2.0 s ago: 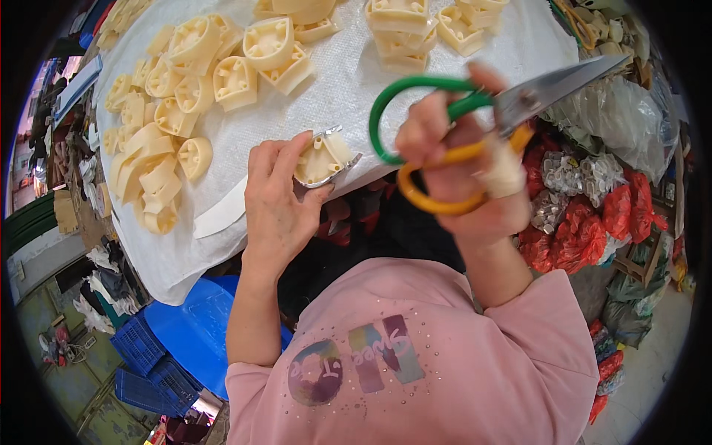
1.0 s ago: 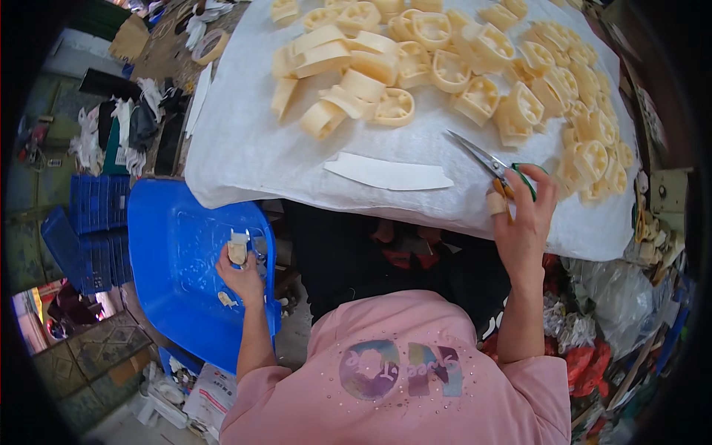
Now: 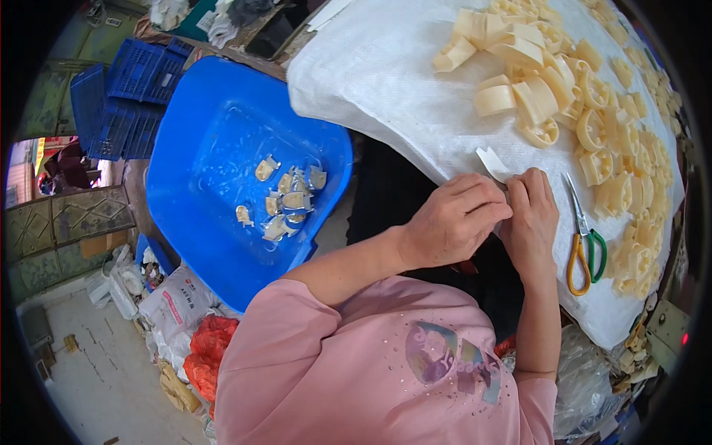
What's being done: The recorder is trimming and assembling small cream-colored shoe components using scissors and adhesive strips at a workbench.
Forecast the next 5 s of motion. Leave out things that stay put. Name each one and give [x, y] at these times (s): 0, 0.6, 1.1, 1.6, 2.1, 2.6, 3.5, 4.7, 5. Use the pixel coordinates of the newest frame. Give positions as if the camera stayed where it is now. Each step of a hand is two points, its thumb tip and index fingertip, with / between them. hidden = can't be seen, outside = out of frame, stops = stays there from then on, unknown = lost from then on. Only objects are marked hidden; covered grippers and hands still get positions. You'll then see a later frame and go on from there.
white-backed silver strip: [495, 166] [617, 222] [514, 188] [494, 175] [480, 179] [495, 177] [541, 206] [532, 204] [537, 218]
cream plastic shoe heel: [540, 130] [540, 130] [540, 130] [540, 130] [537, 138] [558, 161] [569, 263] [559, 239] [577, 250]
left hand: [491, 218]/[502, 213] [487, 208]/[507, 200] [530, 237]/[530, 218] [478, 167]/[502, 177] [459, 155]/[481, 139] [461, 154]/[486, 142] [534, 218]/[557, 208] [531, 205]/[538, 205] [535, 219]/[537, 227]
right hand: [512, 200]/[511, 190] [610, 238]/[616, 230] [529, 219]/[543, 210] [520, 196]/[520, 174] [547, 170]/[547, 149] [553, 186]/[572, 162] [565, 262]/[589, 267] [550, 252]/[575, 245] [582, 272]/[588, 245]

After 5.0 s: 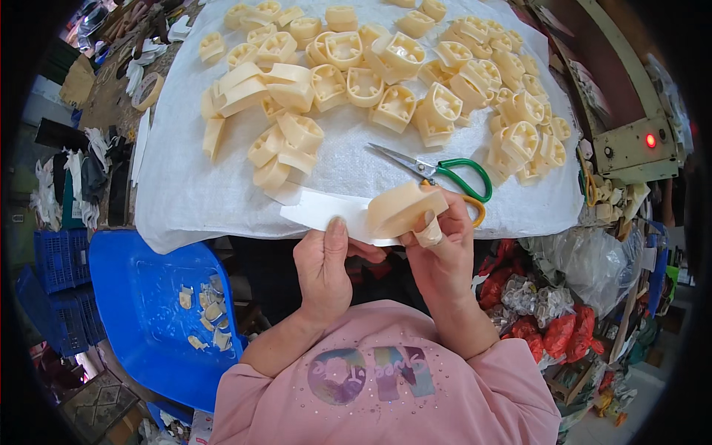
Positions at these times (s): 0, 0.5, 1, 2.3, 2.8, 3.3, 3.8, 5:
white-backed silver strip: [343, 215] [266, 222] [226, 205] [301, 175] [322, 166] [280, 167] [319, 195] [309, 230]
cream plastic shoe heel: [403, 209] [448, 106] [458, 85] stops
cream plastic shoe heel: hidden hidden hidden hidden [396, 133] [396, 176] [446, 179] [373, 244]
left hand: [337, 220]/[363, 215] [241, 234]/[259, 208] [196, 234]/[224, 194] [297, 187]/[320, 152] [288, 170]/[316, 142] [259, 170]/[287, 143] [285, 198]/[317, 172] [312, 236]/[345, 202]
right hand: [426, 223]/[423, 190] [472, 109]/[468, 82] [393, 126]/[390, 103] [335, 148]/[344, 129] [416, 178]/[410, 129] [405, 197]/[410, 163] [456, 191]/[468, 155] [386, 237]/[390, 230]

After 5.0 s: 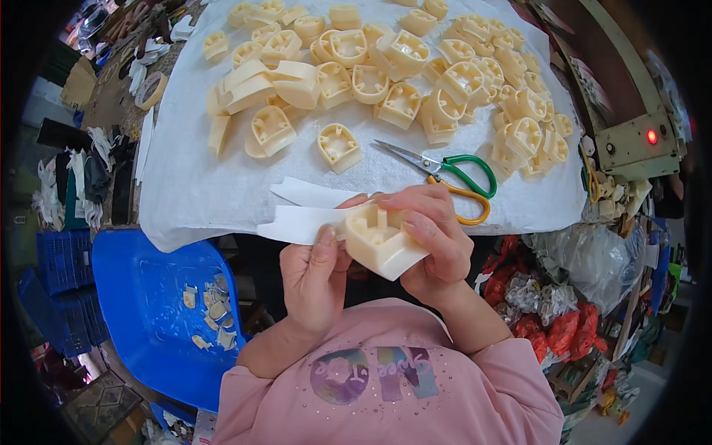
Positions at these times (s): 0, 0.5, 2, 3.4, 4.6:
white-backed silver strip: [317, 225] [331, 219] [368, 246] [362, 237] [376, 258]
cream plastic shoe heel: [382, 238] [379, 230] [384, 241] [376, 245] [386, 257]
left hand: [321, 231]/[352, 198] [305, 223]/[332, 195] [359, 237]/[392, 226] [353, 241]/[356, 239] [376, 245]/[369, 253]
right hand: [394, 232]/[399, 224] [394, 232]/[388, 218] [393, 259]/[381, 244] [400, 260]/[387, 242] [406, 261]/[389, 252]

